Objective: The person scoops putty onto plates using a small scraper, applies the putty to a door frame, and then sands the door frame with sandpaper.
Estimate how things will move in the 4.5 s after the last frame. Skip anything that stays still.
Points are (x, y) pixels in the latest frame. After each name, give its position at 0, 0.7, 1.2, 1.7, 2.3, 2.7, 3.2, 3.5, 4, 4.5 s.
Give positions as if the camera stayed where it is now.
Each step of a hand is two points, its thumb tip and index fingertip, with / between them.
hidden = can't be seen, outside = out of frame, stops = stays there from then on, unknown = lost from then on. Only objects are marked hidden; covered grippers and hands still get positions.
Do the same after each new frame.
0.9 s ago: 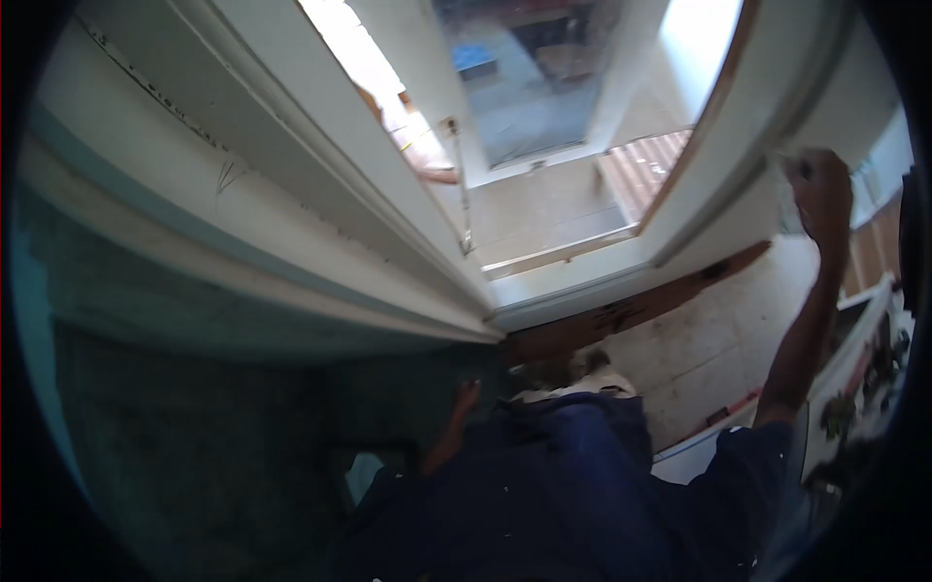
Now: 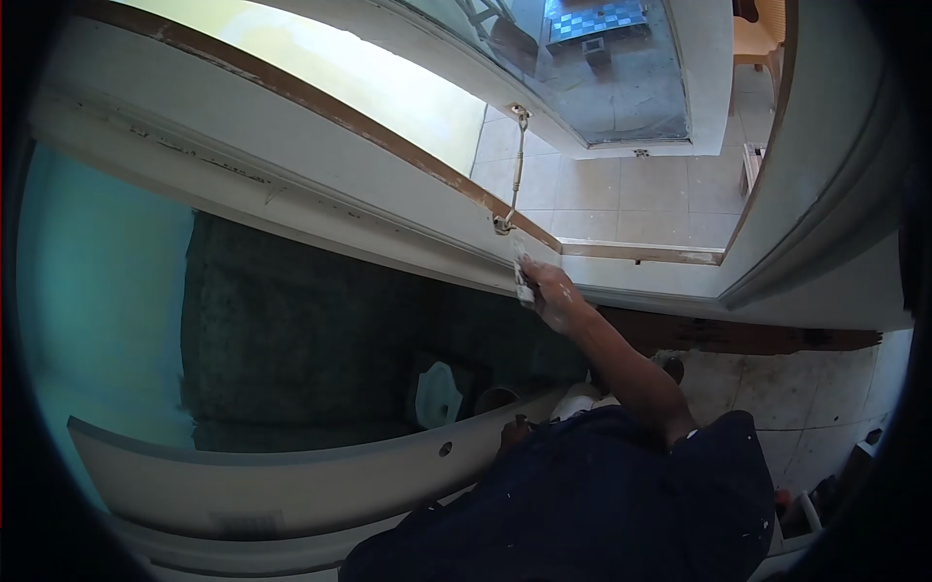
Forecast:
small putty scraper: (523, 279) (503, 240) (494, 256) (528, 298) (603, 309) (325, 104) (115, 18) (127, 13) (115, 22) (120, 21)
reddish-brown sandpaper piece: hidden hidden hidden hidden (181, 277) (159, 322) (352, 385) (413, 391) (431, 391) (438, 392)
left hand: (519, 414)/(521, 421) (506, 418)/(507, 427) (512, 421)/(511, 430) (512, 403)/(510, 415) (197, 288)/(177, 265) (180, 330)/(152, 307) (341, 386)/(343, 374) (401, 387)/(405, 379) (421, 384)/(427, 377) (426, 386)/(431, 378)
right hand: (525, 258)/(519, 274) (506, 226)/(504, 241) (496, 239)/(497, 258) (532, 287)/(532, 306) (608, 309)/(608, 316) (288, 53)/(317, 84) (108, 16)/(117, 7) (130, 6)/outside (113, 17)/(124, 0) (118, 17)/(132, 2)

